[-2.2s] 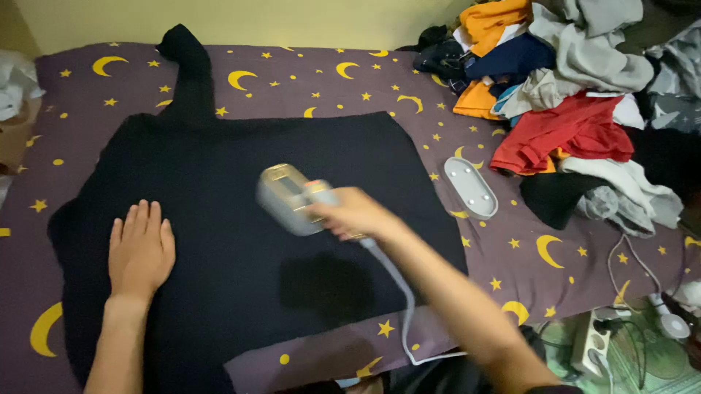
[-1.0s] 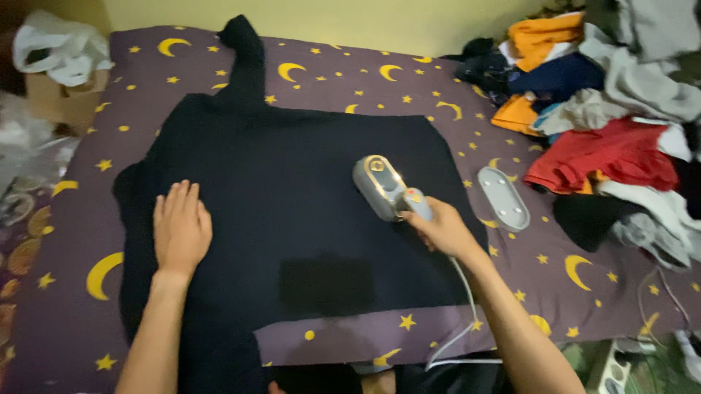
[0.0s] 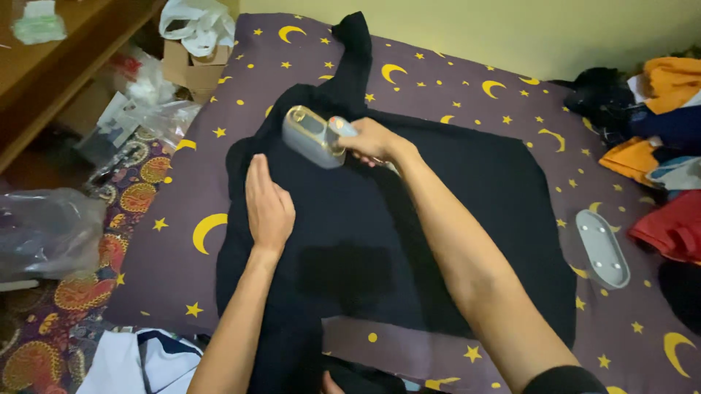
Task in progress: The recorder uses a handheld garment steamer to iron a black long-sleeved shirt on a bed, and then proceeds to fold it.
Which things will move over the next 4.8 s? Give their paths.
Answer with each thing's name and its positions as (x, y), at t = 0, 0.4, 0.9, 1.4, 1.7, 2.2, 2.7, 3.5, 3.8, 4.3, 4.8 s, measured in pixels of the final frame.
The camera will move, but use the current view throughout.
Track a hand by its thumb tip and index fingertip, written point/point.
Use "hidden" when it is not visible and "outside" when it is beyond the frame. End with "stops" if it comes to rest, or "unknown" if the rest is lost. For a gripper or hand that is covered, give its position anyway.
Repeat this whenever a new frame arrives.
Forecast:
grey and gold handheld garment steamer: (315, 137) (292, 126) (412, 161) (486, 183) (380, 188) (391, 191) (544, 226) (467, 229) (575, 262) (534, 276) (403, 132)
left hand: (275, 183)/(260, 156) (280, 189)/(272, 170) (278, 189)/(272, 171) (276, 189)/(269, 170) (271, 188)/(270, 168) (267, 185)/(264, 163) (275, 182)/(274, 161) (271, 176)/(274, 158) (270, 176)/(271, 157) (286, 180)/(270, 167) (304, 178)/(296, 151)
right hand: (336, 144)/(344, 149) (306, 137)/(314, 138) (427, 173)/(432, 181) (508, 194)/(510, 204) (398, 205)/(401, 208) (406, 208)/(412, 216) (555, 241)/(560, 257) (478, 252)/(483, 255) (580, 283)/(582, 301) (554, 313)/(557, 320) (416, 145)/(418, 155)

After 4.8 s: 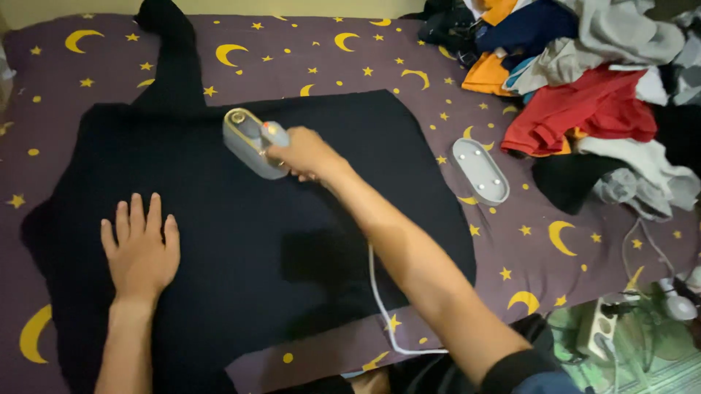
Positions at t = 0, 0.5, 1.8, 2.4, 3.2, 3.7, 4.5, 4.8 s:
grey and gold handheld garment steamer: (255, 142) (403, 122) (146, 221) (378, 241) (259, 267) (454, 225) (455, 235) (498, 179)
left hand: (170, 222)/(152, 196) (175, 225)/(154, 200) (57, 222)/(65, 210) (13, 244)/(21, 237) (104, 287)/(109, 300) (102, 292)/(109, 293) (102, 294)/(109, 298) (95, 298)/(102, 292)
right hand: (272, 151)/(282, 159) (415, 127)/(422, 141) (185, 221)/(202, 219) (392, 256)/(408, 270) (271, 271)/(284, 276) (463, 221)/(465, 254) (484, 232)/(476, 265) (506, 191)/(512, 206)

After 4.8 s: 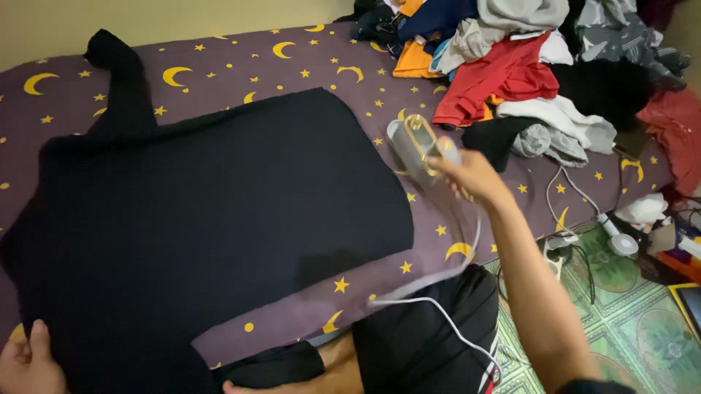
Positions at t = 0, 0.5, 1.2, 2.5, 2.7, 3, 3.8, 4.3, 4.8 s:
grey and gold handheld garment steamer: (423, 150) (416, 145) (404, 166) stops
black long-sleeved shirt: (206, 219) (206, 219) (195, 259) (211, 231) (198, 239) (192, 247) (183, 273) (165, 272) (189, 249)
left hand: (40, 336)/(46, 329) (22, 349)/(33, 350) outside outside/(4, 240) outside outside outside (137, 378)/(113, 360) (106, 371)/(112, 324)
right hand: (433, 160)/(443, 174) (434, 148)/(438, 157) (376, 295)/(355, 262) (365, 197)/(372, 196) (359, 203)/(362, 185) (250, 349)/(246, 320) (286, 329)/(268, 327) (263, 263)/(250, 261) (237, 219)/(224, 193)

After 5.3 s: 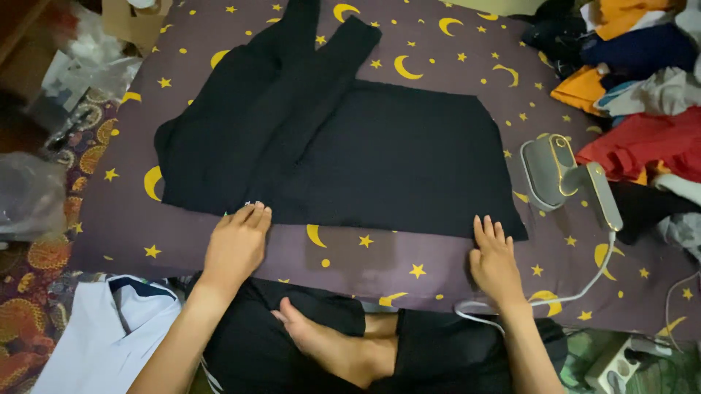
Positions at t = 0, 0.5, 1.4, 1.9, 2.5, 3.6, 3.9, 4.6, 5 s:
grey and gold handheld garment steamer: (556, 171) (556, 171) (556, 171) (556, 171) (556, 171) (581, 175) (592, 174) (328, 121) (295, 116)
black long-sleeved shirt: (333, 158) (333, 158) (345, 156) (356, 163) (345, 154) stops
left hand: (261, 231)/(267, 208) (313, 191)/(282, 166) (329, 181)/(318, 153) (333, 183)/(331, 156) (295, 147)/(278, 124) (305, 156)/(285, 132) (285, 164)/(250, 144) (259, 168)/(231, 143) (253, 167)/(218, 141)
right hand: (476, 250)/(477, 217) (360, 200)/(373, 174) (333, 101)/(355, 95) (367, 30)/(390, 19) (305, 93)/(294, 57) (617, 170)/(655, 172) (644, 171)/(621, 198) (369, 129)/(375, 134) (322, 129)/(332, 125)

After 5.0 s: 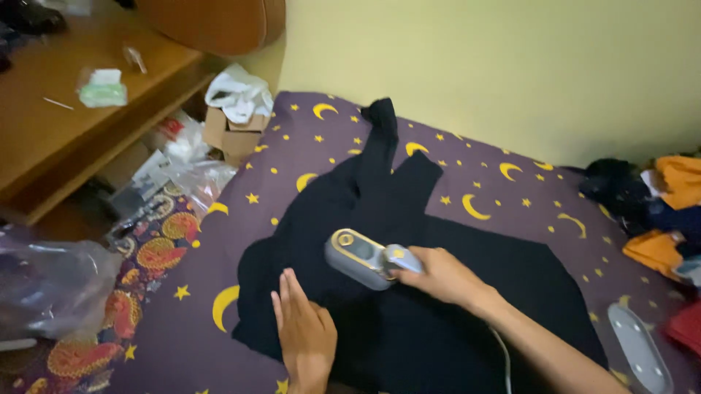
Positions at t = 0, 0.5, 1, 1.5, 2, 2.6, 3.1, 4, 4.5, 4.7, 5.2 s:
grey and gold handheld garment steamer: (366, 259) (404, 217) (355, 262) (417, 203) (417, 200) (417, 180) (356, 266) (387, 245) (356, 253) (389, 227) (334, 286)
left hand: (311, 302)/(286, 272) (309, 305)/(285, 275) (309, 309)/(281, 275) (306, 310)/(280, 276) (299, 310)/(274, 276) (306, 311)/(278, 278) (310, 301)/(280, 271) (304, 309)/(276, 277) (298, 319)/(253, 284) (298, 319)/(259, 285) (263, 320)/(245, 291)
right hand: (390, 276)/(396, 269) (431, 228)/(434, 231) (386, 276)/(394, 272) (435, 212)/(442, 221) (433, 212)/(437, 213) (431, 182)/(438, 193) (389, 282)/(391, 279) (415, 260)/(419, 263) (382, 273)/(387, 264) (408, 243)/(417, 246) (364, 300)/(365, 300)

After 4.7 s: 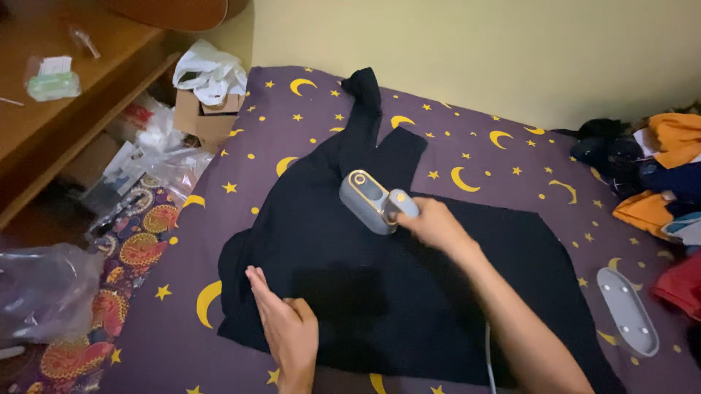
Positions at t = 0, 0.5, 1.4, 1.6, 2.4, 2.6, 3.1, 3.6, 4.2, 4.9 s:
grey and gold handheld garment steamer: (372, 202) (320, 266) (378, 210) (395, 178) (383, 200) (342, 260) (359, 227) (343, 238) (328, 258) (342, 242)
left hand: (288, 302)/(244, 272) (251, 306)/(231, 279) (241, 318)/(228, 284) (244, 314)/(231, 282) (246, 313)/(232, 281) (240, 322)/(230, 287) (240, 322)/(230, 285) (238, 323)/(227, 289) stops
right hand: (393, 217)/(402, 219) (351, 278)/(353, 276) (394, 221)/(406, 225) (407, 188)/(418, 192) (416, 190)/(419, 220) (371, 263)/(378, 269) (383, 237)/(392, 242) (366, 252)/(377, 246) (354, 267)/(363, 263) (371, 223)/(386, 254)

